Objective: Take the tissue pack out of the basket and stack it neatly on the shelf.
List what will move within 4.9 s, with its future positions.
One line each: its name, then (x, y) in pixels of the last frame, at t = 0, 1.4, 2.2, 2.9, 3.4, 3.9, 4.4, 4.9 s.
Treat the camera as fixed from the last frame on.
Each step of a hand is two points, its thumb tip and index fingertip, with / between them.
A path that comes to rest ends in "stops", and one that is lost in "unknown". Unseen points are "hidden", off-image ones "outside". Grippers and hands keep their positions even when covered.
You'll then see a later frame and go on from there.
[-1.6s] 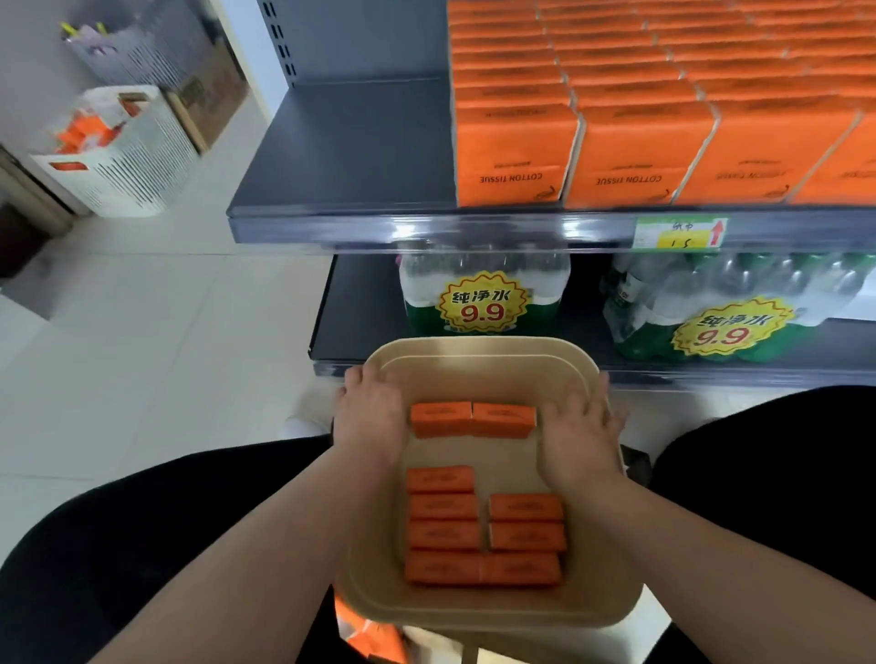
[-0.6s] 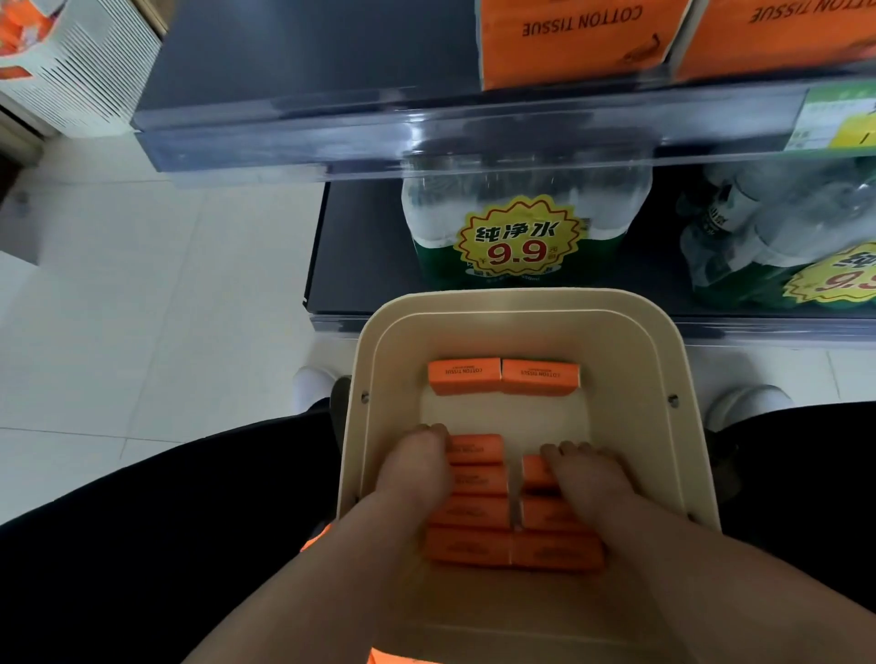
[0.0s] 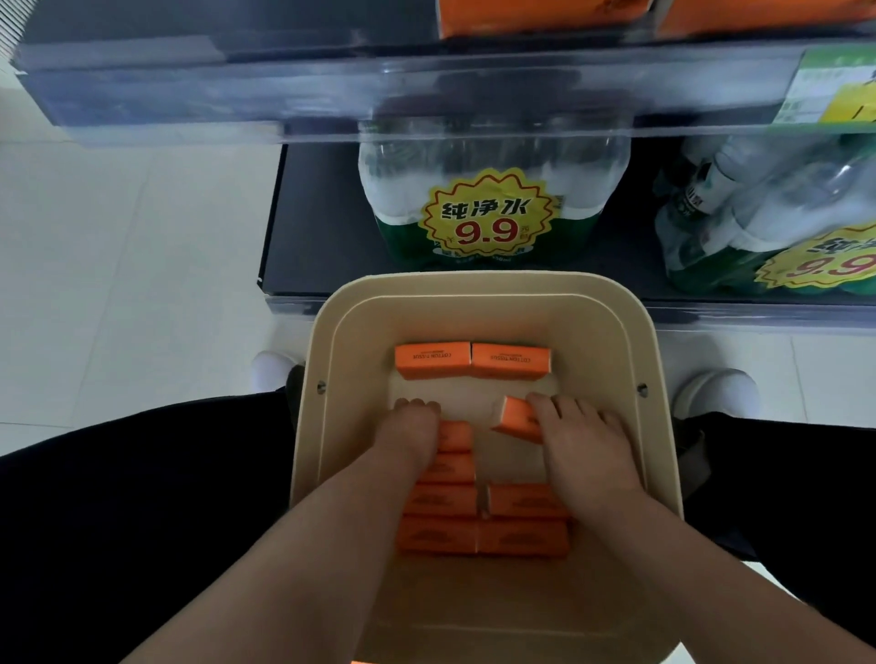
orange tissue pack: (449, 437) outside outside outside stops
orange tissue pack: (527, 420) outside outside outside outside outside outside outside
left hand: (427, 423)/(433, 412) outside outside outside outside outside outside (425, 428)/(430, 411)

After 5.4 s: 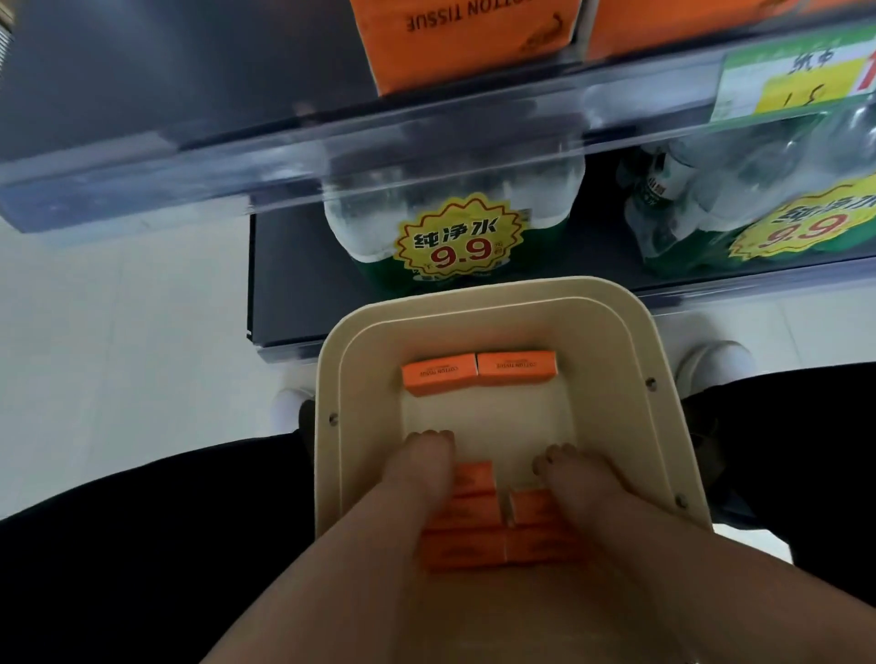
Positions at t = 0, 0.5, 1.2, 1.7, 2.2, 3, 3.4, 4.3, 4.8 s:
orange tissue pack: (468, 478) (476, 480) (463, 414) (386, 361) outside outside outside outside outside
orange tissue pack: (535, 505) (531, 451) (516, 424) (508, 362) hidden outside outside outside outside
left hand: (439, 457)/(446, 442) (456, 479)/(455, 457) (433, 430)/(429, 399) (351, 406)/(305, 375) outside outside outside outside outside
right hand: (555, 475)/(538, 463) (547, 452)/(536, 425) (547, 421)/(530, 399) (561, 365)/(527, 278) unknown

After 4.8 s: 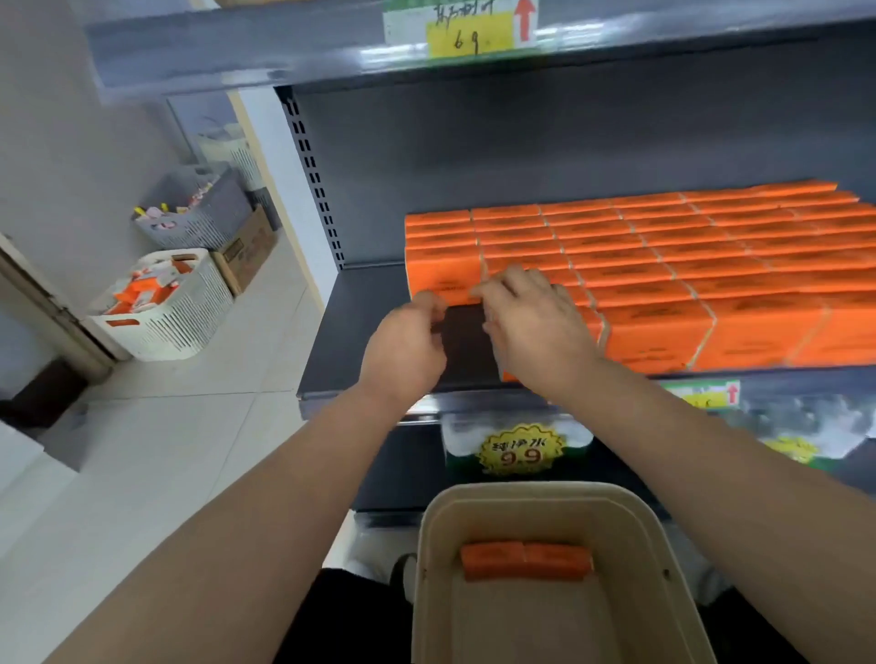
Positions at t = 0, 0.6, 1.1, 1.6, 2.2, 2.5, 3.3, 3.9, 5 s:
orange tissue pack: outside outside outside outside outside outside (494, 456) (442, 306) (428, 269)
orange tissue pack: outside outside outside outside (579, 659) (577, 648) (593, 466) (562, 255) (409, 273)
left hand: (426, 334)/(439, 305) (506, 640)/(508, 609) outside/(517, 645) outside/(501, 649) outside/(504, 661) outside/(502, 646) (480, 466)/(457, 437) (412, 296)/(409, 279) (345, 307)/(344, 265)
right hand: (495, 328)/(474, 291) outside/(606, 647) outside outside outside/(582, 630) (587, 654)/(581, 621) (611, 478)/(601, 422) (606, 263)/(568, 212) (433, 263)/(400, 230)

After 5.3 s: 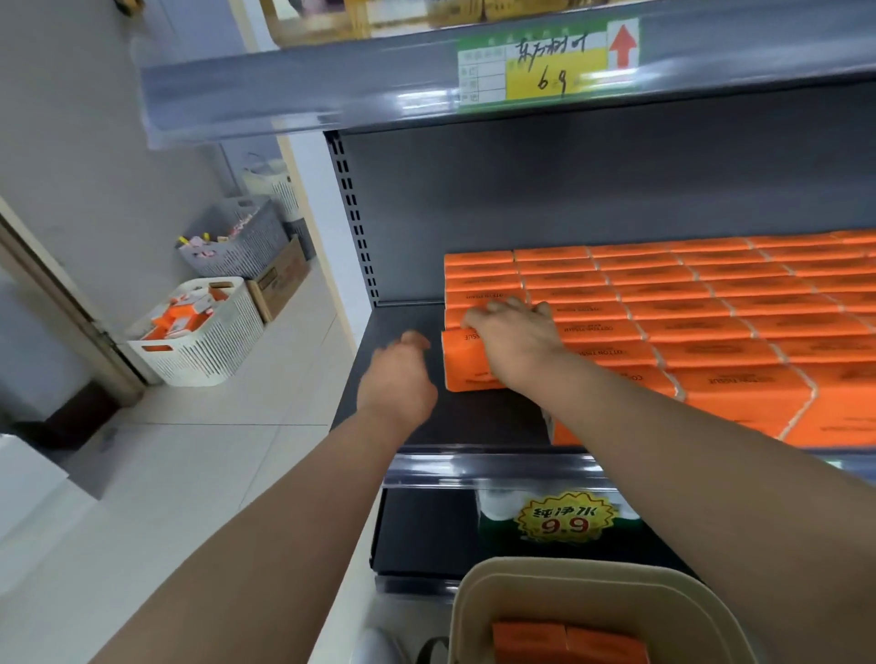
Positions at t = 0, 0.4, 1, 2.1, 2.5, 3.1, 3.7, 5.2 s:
orange tissue pack: (472, 359) (479, 358) (483, 337) stops
orange tissue pack: outside outside outside outside outside outside (560, 645) (496, 376)
orange tissue pack: (608, 648) (608, 648) (608, 648) (608, 648) (587, 648) outside (649, 594) (569, 315)
left hand: (411, 377)/(420, 340) (430, 389)/(431, 355) (520, 600)/(530, 561) outside outside outside (541, 649)/(520, 618) (445, 375)/(446, 336)
right hand: (508, 348)/(466, 316) (523, 348)/(492, 305) (612, 627)/(580, 569) outside (616, 650)/(595, 616) outside (726, 658)/(686, 573) (632, 323)/(601, 258)

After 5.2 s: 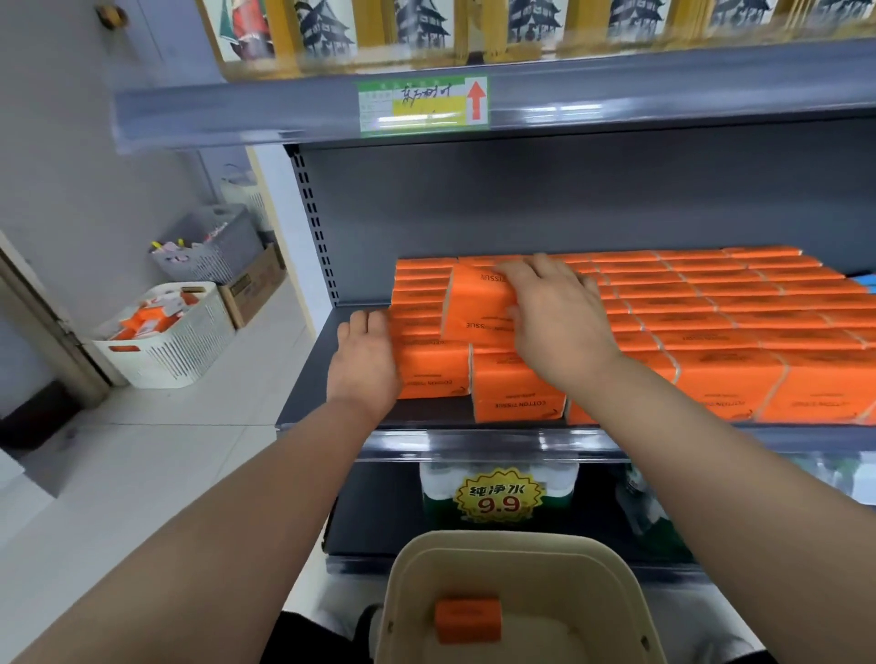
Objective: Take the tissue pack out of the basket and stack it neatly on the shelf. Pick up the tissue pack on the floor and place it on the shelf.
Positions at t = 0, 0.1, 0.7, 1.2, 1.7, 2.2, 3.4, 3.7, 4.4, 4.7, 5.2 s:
orange tissue pack: (480, 305) (431, 310) (416, 389) (418, 391) (425, 396) stops
orange tissue pack: (468, 619) (468, 619) (468, 619) (468, 619) (468, 619) (468, 619) (487, 637) (478, 593) (467, 647) outside outside
beige plastic basket: (517, 612) (517, 612) (517, 612) (517, 612) (517, 612) (517, 612) (517, 612) (517, 612) outside outside outside
left hand: (379, 357)/(382, 324) (355, 365)/(358, 320) (379, 398)/(379, 390) (382, 403)/(374, 378) (430, 508)/(445, 474) (461, 624)/(462, 603) (474, 637)/(469, 626) (469, 609)/(455, 579) (477, 645)/(458, 658) outside outside
right hand: (523, 309)/(499, 256) (473, 310)/(448, 258) (446, 377)/(416, 340) (455, 393)/(430, 334) (541, 531)/(511, 475) (536, 636)/(526, 589) (541, 644)/(531, 613) (545, 648)/(536, 618) outside outside outside

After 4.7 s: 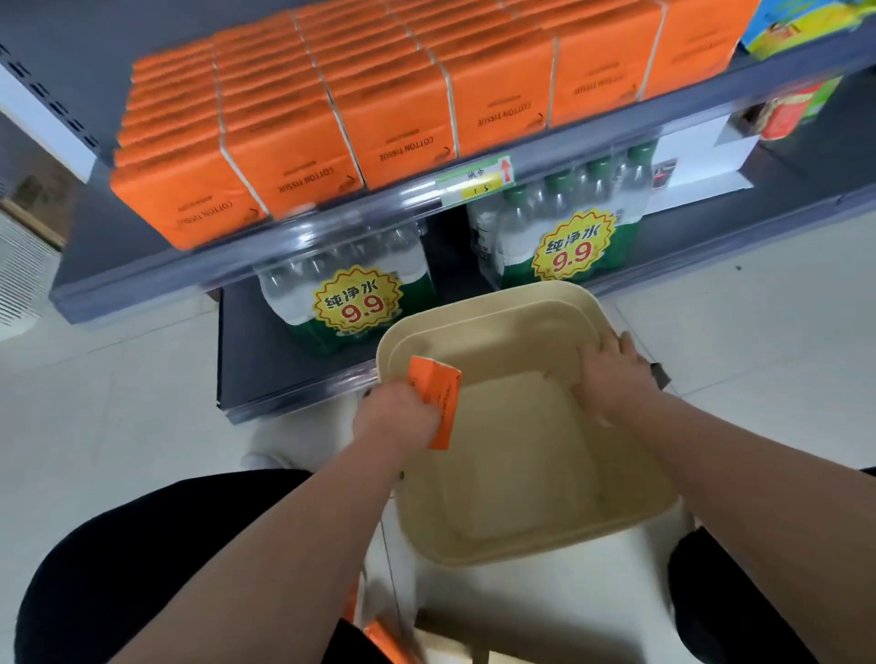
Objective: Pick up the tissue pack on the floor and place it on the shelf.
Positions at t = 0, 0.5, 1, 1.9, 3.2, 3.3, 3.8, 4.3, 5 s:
orange tissue pack: (434, 400) (554, 367) (482, 397) (283, 371) (311, 475) (301, 466) (246, 413) (239, 333) (144, 38)
orange tissue pack: hidden hidden hidden hidden (303, 557) (284, 534) (165, 502) (132, 408) (29, 158)
beige plastic basket: (520, 424) (659, 403) (659, 403) (659, 403) (659, 403) (659, 403) (659, 403) (659, 403) hidden
left hand: (424, 397)/(417, 414) (542, 370)/(524, 366) (466, 404)/(449, 407) (186, 422)/(189, 404) (276, 569)/(271, 550) (258, 550)/(245, 532) (147, 484)/(78, 431) (109, 415)/(28, 386) outside/(2, 111)
right hand: (571, 378)/(586, 347) (616, 379)/(619, 328) (519, 395)/(479, 300) (298, 364)/(285, 335) (320, 462)/(303, 449) (309, 454)/(292, 439) (262, 407)/(238, 378) (284, 338)/(242, 279) (187, 33)/outside

